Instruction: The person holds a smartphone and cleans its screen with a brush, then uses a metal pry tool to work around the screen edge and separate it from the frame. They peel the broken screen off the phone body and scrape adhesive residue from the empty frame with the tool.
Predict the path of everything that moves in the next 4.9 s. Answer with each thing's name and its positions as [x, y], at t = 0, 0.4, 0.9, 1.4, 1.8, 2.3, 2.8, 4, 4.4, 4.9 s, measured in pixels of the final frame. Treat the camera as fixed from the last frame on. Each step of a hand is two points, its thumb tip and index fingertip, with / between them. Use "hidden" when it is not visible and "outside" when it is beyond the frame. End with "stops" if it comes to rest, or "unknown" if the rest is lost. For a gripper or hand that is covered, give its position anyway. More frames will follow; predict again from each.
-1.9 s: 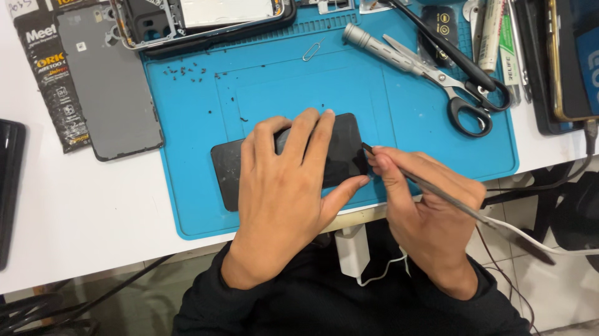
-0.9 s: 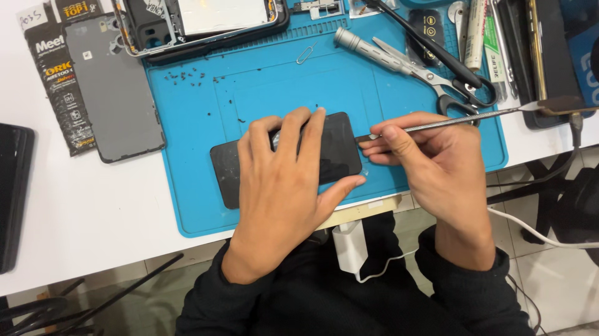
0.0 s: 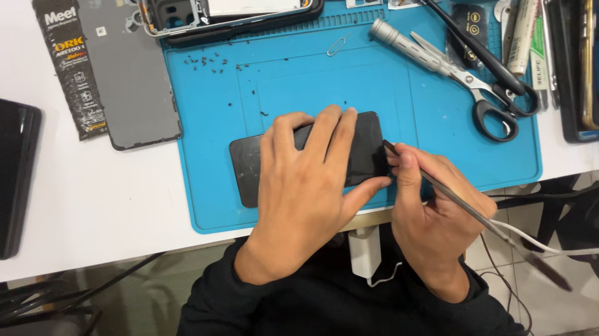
long metal pry tool: [471, 211] [450, 214] [481, 146] [468, 155] [452, 187] [437, 212] [447, 211] [432, 178] [417, 164] [402, 156]
left hand: [382, 184]/[349, 113] [379, 181]/[350, 111] [377, 181]/[340, 110] [366, 178]/[333, 112] [364, 179]/[333, 112] [372, 183]/[343, 114] [381, 183]/[349, 111] [433, 211]/[444, 163] [418, 162]/[424, 149] [407, 150]/[413, 137]
right hand: [401, 151]/[401, 144] [394, 145]/[393, 143] [402, 124]/[390, 123] [387, 136]/[380, 128] [381, 148]/[377, 132] [384, 157]/[385, 149] [391, 153]/[393, 154] [395, 183]/[397, 159] [451, 112]/[461, 72] outside

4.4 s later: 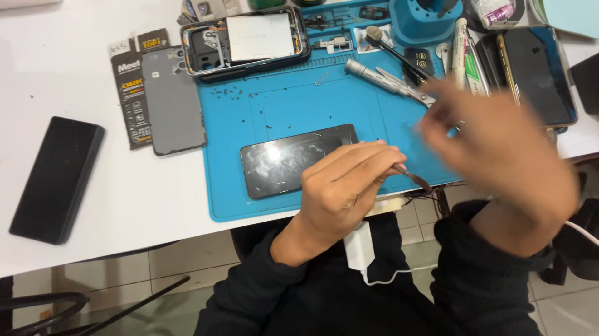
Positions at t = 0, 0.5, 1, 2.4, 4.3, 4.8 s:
long metal pry tool: [394, 166] [381, 160] [377, 160] [335, 174] [365, 163] [359, 159]
green spray can with red straw: [267, 4] [267, 4] hidden [480, 260] hidden hidden
left hand: [396, 166]/[397, 151] [386, 155]/[387, 143] [378, 155]/[381, 143] [357, 158]/[351, 147] [372, 154]/[375, 145] [365, 153]/[367, 138]
right hand: [422, 130]/[426, 98] [398, 17]/outside [451, 16]/outside [451, 235]/[477, 171] unknown

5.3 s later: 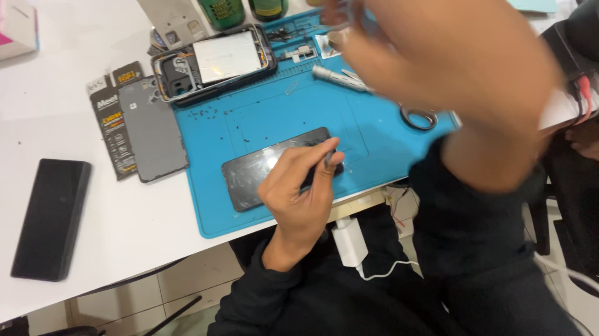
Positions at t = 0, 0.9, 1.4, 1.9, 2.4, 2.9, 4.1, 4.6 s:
black smartphone with cracked screen: [282, 169] [282, 173] [284, 173] [285, 172] [284, 171] [281, 173] [237, 183] [213, 202]
long metal pry tool: [328, 159] [401, 164] [403, 176] [408, 151] [424, 128] [420, 138] [374, 148] [378, 185]
left hand: [335, 150]/[330, 137] [344, 182]/[307, 132] [347, 184]/[315, 134] [349, 183]/[315, 133] [348, 181]/[310, 133] [342, 185]/[306, 137] [225, 216]/[233, 148] [157, 235]/[196, 183]
right hand: [346, 70]/[330, 16] [352, 157]/[350, 152] [350, 158]/[345, 156] [356, 149]/[352, 150] [365, 137]/[353, 147] [371, 144]/[356, 157] [307, 132]/[289, 125] [318, 176]/[305, 159]

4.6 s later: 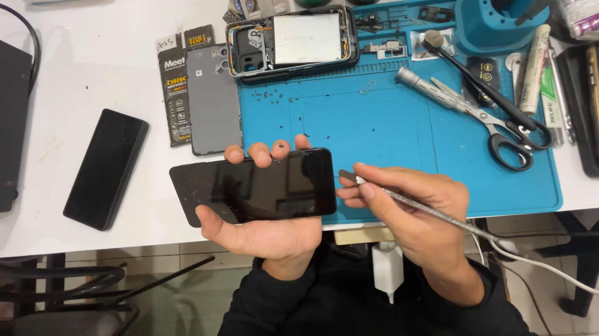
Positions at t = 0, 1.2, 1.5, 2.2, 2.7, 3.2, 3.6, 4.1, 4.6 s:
long metal pry tool: [432, 213] [412, 227] [412, 226] [396, 233] [405, 227] [410, 228] [419, 227] [425, 230] [428, 235]
left hand: [196, 209]/[242, 164] [210, 212]/[243, 168] [214, 212]/[247, 171] [226, 189]/[251, 159] [238, 189]/[257, 158] [236, 193]/[254, 164] [238, 195]/[259, 166] [214, 184]/[245, 161] [213, 188]/[244, 168]
right hand: [367, 185]/[358, 164] [351, 194]/[345, 152] [350, 188]/[335, 171] [341, 191]/[337, 192] [343, 190]/[337, 198] [348, 197]/[335, 200] [349, 200]/[340, 212] [362, 209]/[344, 214] [361, 214]/[343, 215]

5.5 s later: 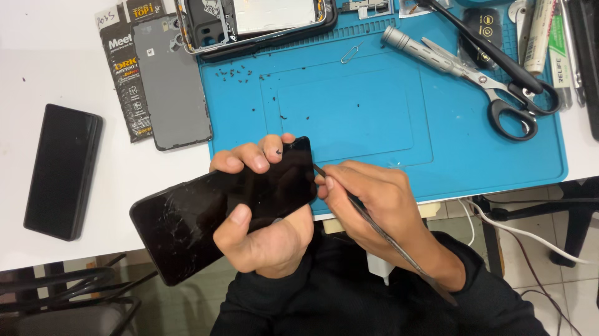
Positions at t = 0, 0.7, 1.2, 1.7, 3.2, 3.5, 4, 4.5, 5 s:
black smartphone with cracked screen: [226, 208] [224, 206] [217, 210] [219, 207] [220, 198] [221, 199] [220, 200] [220, 200] [220, 192]
long metal pry tool: [384, 234] [387, 234] [391, 237] [399, 231] [394, 222] [392, 221] [396, 218] [395, 223] [383, 234]
left hand: [241, 214]/[244, 171] [238, 212]/[233, 170] [230, 217]/[218, 177] [225, 216]/[217, 175] [213, 213]/[211, 172] [212, 214]/[211, 174] [212, 216]/[211, 177] [210, 212]/[209, 173] [207, 205]/[211, 164]
right hand: [323, 182]/[318, 177] [330, 188]/[322, 184] [330, 196]/[316, 186] [339, 189]/[326, 182] [331, 179]/[321, 154] [327, 180]/[316, 158] [327, 181]/[312, 161] [324, 180]/[316, 180] [326, 181]/[320, 180]

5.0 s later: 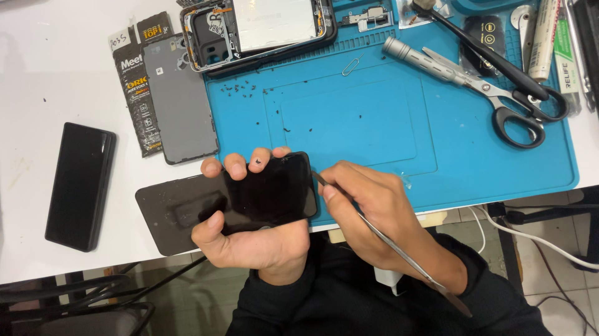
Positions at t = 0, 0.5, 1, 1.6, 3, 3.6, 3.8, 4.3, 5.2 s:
black smartphone with cracked screen: [227, 203] [228, 200] [228, 201] [225, 205] [243, 186] [256, 185] [254, 185] [253, 188] [248, 188]
long metal pry tool: [389, 243] [385, 247] [390, 248] [399, 239] [412, 226] [403, 284] [395, 287] [391, 291] [389, 293]
left hand: [215, 216]/[218, 175] [207, 214]/[214, 176] [211, 213]/[216, 174] [224, 216]/[226, 177] [215, 190]/[224, 161] [223, 179]/[228, 158] [221, 177]/[226, 156] [224, 179]/[221, 159] [223, 182]/[217, 167]
right hand: [331, 189]/[325, 189] [324, 193]/[320, 191] [328, 196]/[318, 187] [328, 198]/[319, 194] [335, 209]/[320, 215] [318, 238]/[313, 219] [314, 240]/[308, 223] [309, 248]/[304, 225] [301, 252]/[296, 228]

